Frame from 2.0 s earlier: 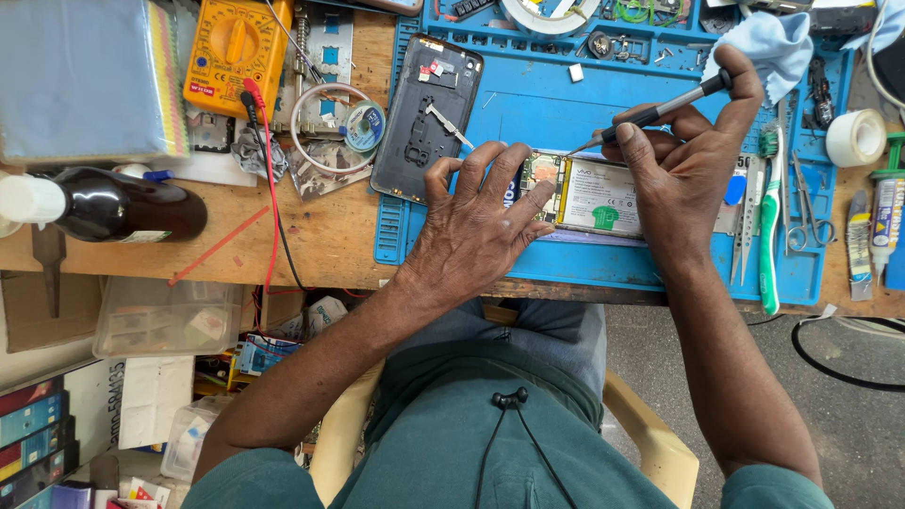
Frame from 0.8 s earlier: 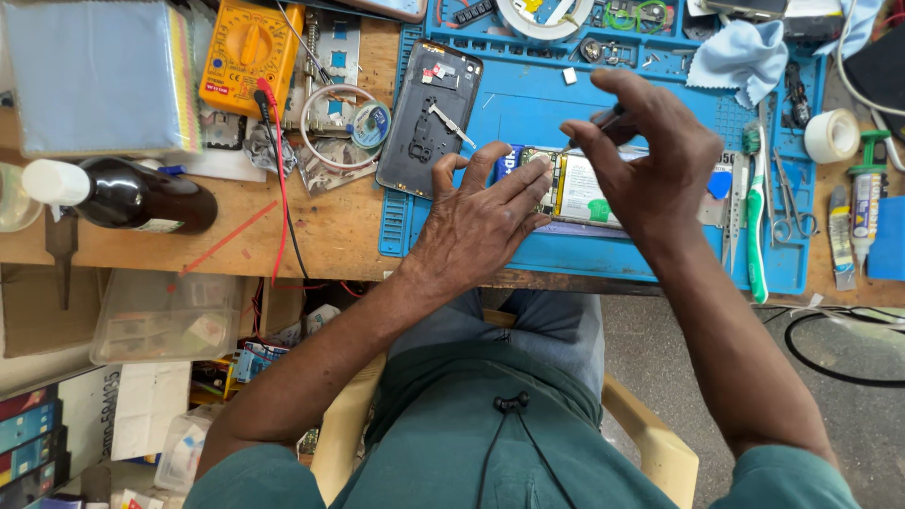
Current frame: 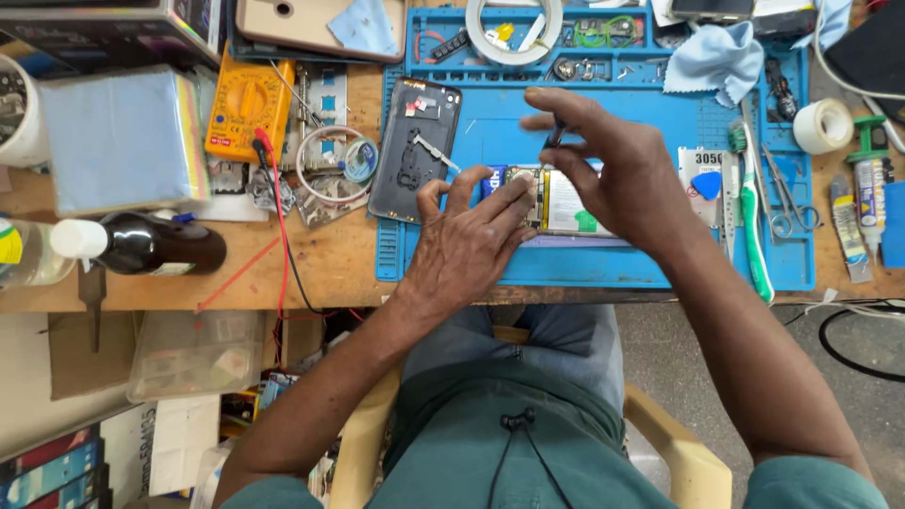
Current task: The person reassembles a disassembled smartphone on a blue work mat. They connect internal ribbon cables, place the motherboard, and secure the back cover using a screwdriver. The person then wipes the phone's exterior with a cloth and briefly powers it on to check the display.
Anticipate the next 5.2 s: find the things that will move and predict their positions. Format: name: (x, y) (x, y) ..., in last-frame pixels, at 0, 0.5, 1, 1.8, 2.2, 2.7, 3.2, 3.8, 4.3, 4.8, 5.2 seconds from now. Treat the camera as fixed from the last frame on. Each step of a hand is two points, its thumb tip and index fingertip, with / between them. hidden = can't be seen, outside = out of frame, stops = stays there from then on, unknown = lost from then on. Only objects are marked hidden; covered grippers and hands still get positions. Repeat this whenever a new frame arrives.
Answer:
black Vivo smartphone with open back: (563, 201) (560, 200) (577, 200) (627, 1) (576, 28) (580, 47) (591, 117) (529, 25) (565, 41) (575, 42) (598, 64)
black and silver precision screwdriver: (556, 136) (561, 128) (685, 73) hidden hidden hidden hidden (701, 143) stops
light blue cleaning cloth: (715, 61) (715, 61) (715, 61) (715, 61) (715, 61) (715, 61) (715, 61) (715, 61) (717, 45) (558, 89) outside
left hand: (530, 234)/(529, 196) (529, 234)/(528, 194) (530, 240)/(520, 165) outside outside outside (584, 8)/outside outside outside outside (558, 10)/outside
right hand: (544, 148)/(550, 83) (539, 148)/(549, 82) (669, 100)/(689, 43) (638, 43)/(626, 32) (625, 27)/(604, 31) (588, 159)/(585, 84) (554, 59)/outside (734, 56)/(744, 32) (737, 68)/(732, 37) (502, 216)/(541, 88) (529, 92)/outside

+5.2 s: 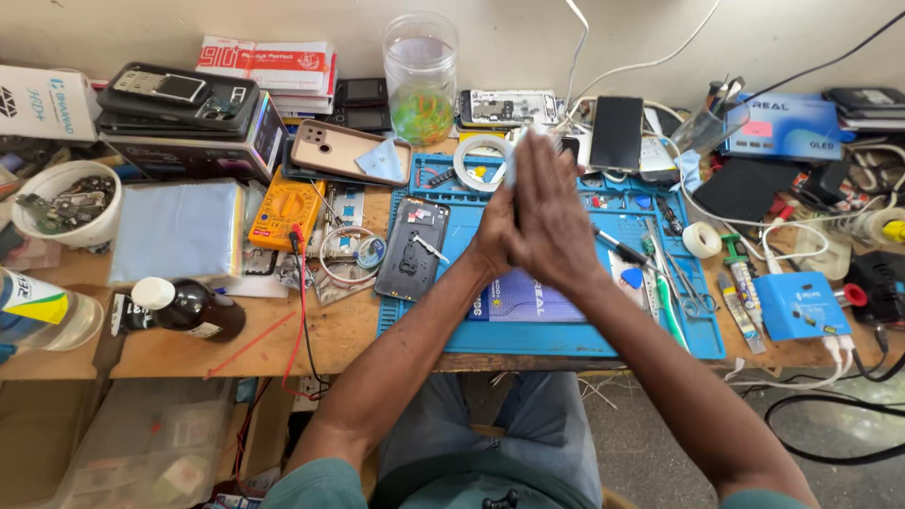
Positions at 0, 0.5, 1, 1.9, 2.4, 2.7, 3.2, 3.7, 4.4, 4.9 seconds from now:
black Vivo smartphone with open back: (544, 195) (541, 194) (540, 198) (552, 212) (539, 264) (517, 295) stops
light blue cleaning cloth: (529, 141) (549, 147) (573, 127) (579, 273) (620, 278) stops
left hand: (516, 162)/(557, 141) (507, 155)/(563, 153) (507, 154)/(558, 158) (515, 176)/(588, 176) (557, 304)/(555, 231) (536, 334)/(532, 265) (526, 338)/(519, 271) (536, 330)/(563, 287) (535, 331)/(545, 291) (528, 331)/(542, 296)
right hand: (499, 210)/(532, 134) (496, 245)/(536, 160) (527, 202)/(550, 135) (593, 276)/(589, 255) (647, 293)/(650, 265) (621, 303)/(625, 285) (567, 293)/(563, 250) (647, 304)/(658, 275) (654, 328)/(672, 303) (616, 305)/(616, 287)

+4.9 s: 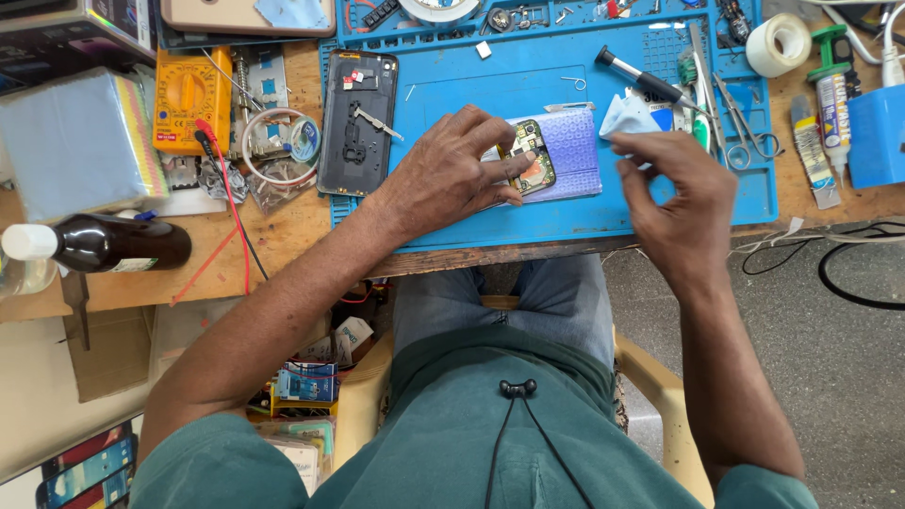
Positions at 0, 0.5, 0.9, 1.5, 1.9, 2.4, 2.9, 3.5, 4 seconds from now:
light blue cleaning cloth: (629, 120) (629, 120) (629, 120) (662, 109) (576, 123) (583, 143) stops
long metal tweezers: (704, 82) (704, 82) (704, 82) (704, 82) (704, 82) (704, 82) (704, 82) (704, 82) (724, 115)
right hand: (629, 161)/(628, 137) (804, 64)/(807, 38) (796, 40)/(806, 20) (671, 113)/(684, 100) (595, 139)/(582, 124) outside (711, 81)/(731, 74) (700, 140)/(722, 86) (637, 143)/(651, 126)

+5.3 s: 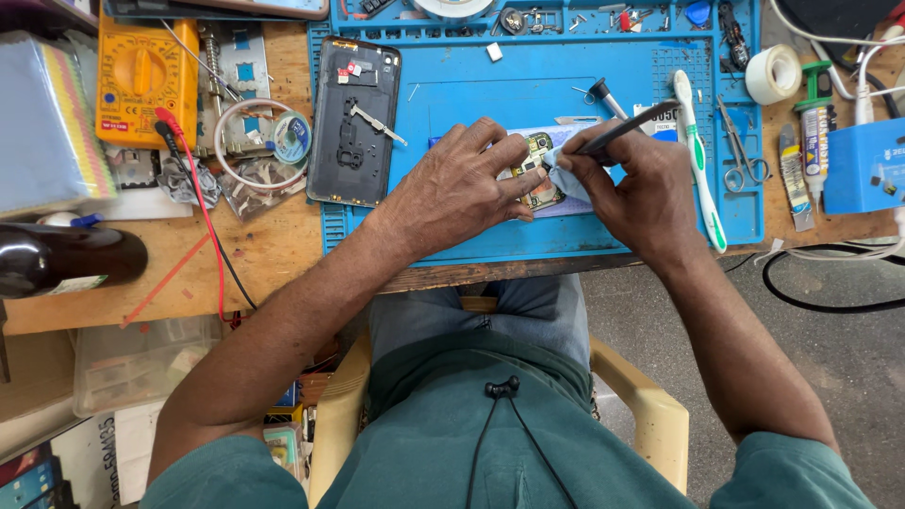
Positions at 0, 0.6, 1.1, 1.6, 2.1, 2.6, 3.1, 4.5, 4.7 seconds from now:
black Vivo smartphone with open back: (512, 175) (514, 175) (513, 176) (512, 176) (502, 172) (445, 130) (470, 164) (486, 196) (486, 196)
light blue cleaning cloth: (568, 175) (570, 177) (575, 182) (574, 183) (595, 184) (614, 185) (614, 185) (612, 188) (601, 177)
long metal tweezers: (619, 131) (606, 133) (629, 112) (637, 115) (607, 135) (666, 132) (667, 122) (796, 244) (720, 233)
left hand: (521, 226)/(540, 177) (520, 226)/(540, 177) (522, 227)/(541, 178) (524, 226)/(539, 178) (515, 228)/(542, 166) (420, 119)/(471, 51) (403, 159)/(503, 87) (606, 159)/(608, 151) (609, 143)/(609, 134)
right hand: (566, 153)/(573, 142) (566, 152)/(569, 142) (565, 148)/(573, 137) (576, 146)/(584, 140) (614, 161)/(606, 150) (638, 147)/(631, 127) (635, 142)/(628, 125) (762, 218)/(725, 203) (670, 204)/(659, 187)

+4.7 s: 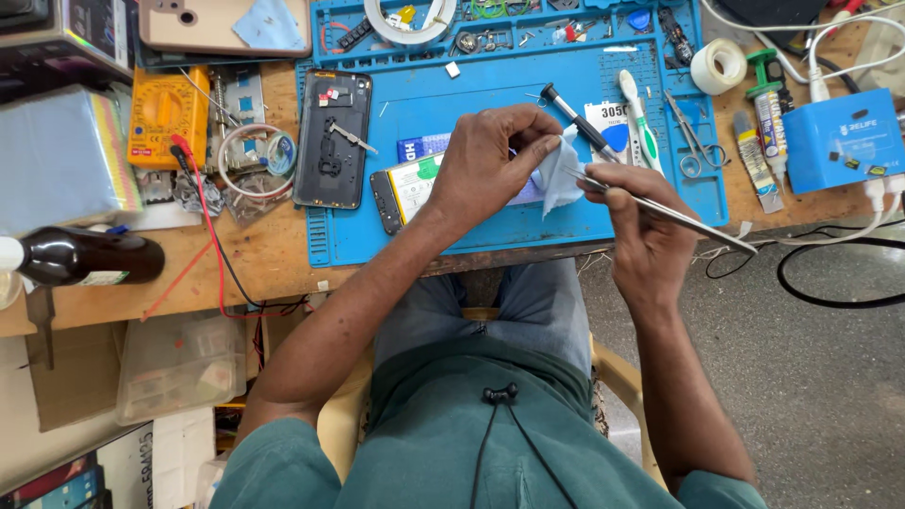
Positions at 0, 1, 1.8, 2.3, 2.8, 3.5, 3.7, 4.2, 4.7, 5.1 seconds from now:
light blue cleaning cloth: (560, 173) (540, 174) (526, 180) (526, 180) (527, 181) (560, 173) (557, 174) (551, 178) (510, 147) (510, 140)
long metal tweezers: (665, 212) (625, 176) (572, 142) (548, 112) (556, 110) (601, 111) (536, 153) (565, 115) (490, 174) (511, 160)
left hand: (558, 139)/(558, 131) (495, 158)/(530, 136) (494, 202)/(502, 163) (498, 202)/(505, 166) (498, 200)/(505, 164) (495, 200)/(503, 162) (495, 199)/(501, 162) (490, 200)/(499, 166) stops
right hand: (614, 188)/(605, 174) (574, 166)/(577, 155) (527, 152)/(531, 146) (514, 139)/(517, 132) (516, 139)/(519, 133) (574, 135)/(568, 133) (544, 172)/(553, 156) (554, 159)/(557, 145) (523, 160)/(509, 136) (520, 149)/(519, 120)

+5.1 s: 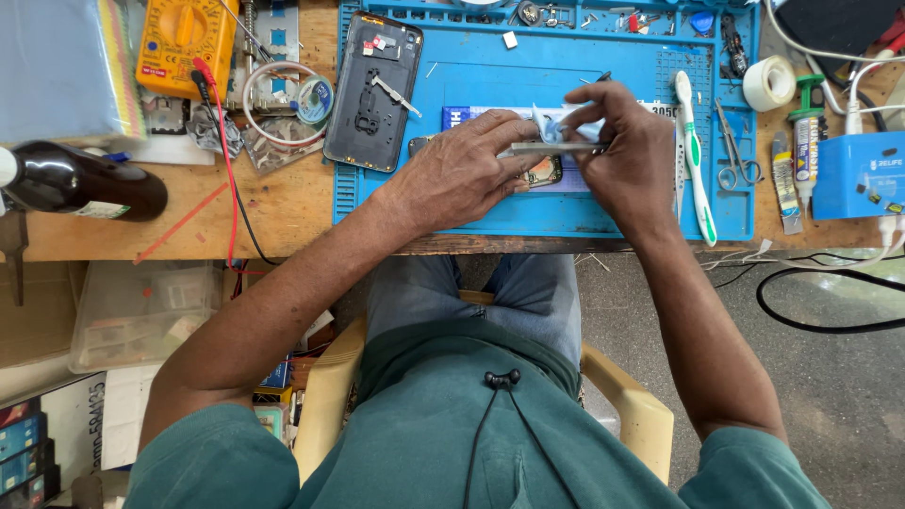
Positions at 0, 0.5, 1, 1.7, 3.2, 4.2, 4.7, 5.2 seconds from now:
black Vivo smartphone with open back: (495, 158) (494, 159) (497, 157) (493, 157) (467, 128) (472, 147) (505, 148) (505, 151)
light blue cleaning cloth: (556, 126) (561, 124) (707, 149) (701, 147) (739, 161) (739, 161) (702, 146) (729, 151)
long metal tweezers: (556, 147) (551, 152) (805, 95) (782, 145) (778, 106) stops
left hand: (518, 187)/(540, 156) (518, 185)/(534, 156) (516, 188)/(544, 147) (528, 204)/(548, 146) (408, 86)/(496, 58) (408, 116)/(505, 73) (528, 180)/(556, 131) (524, 198)/(552, 129)
right hand: (561, 137)/(568, 106) (570, 147)/(571, 111) (733, 146)/(765, 114) (723, 144)/(754, 131) (483, 209)/(516, 128) (487, 218)/(521, 148) (717, 140)/(729, 119) (661, 181)/(679, 159)

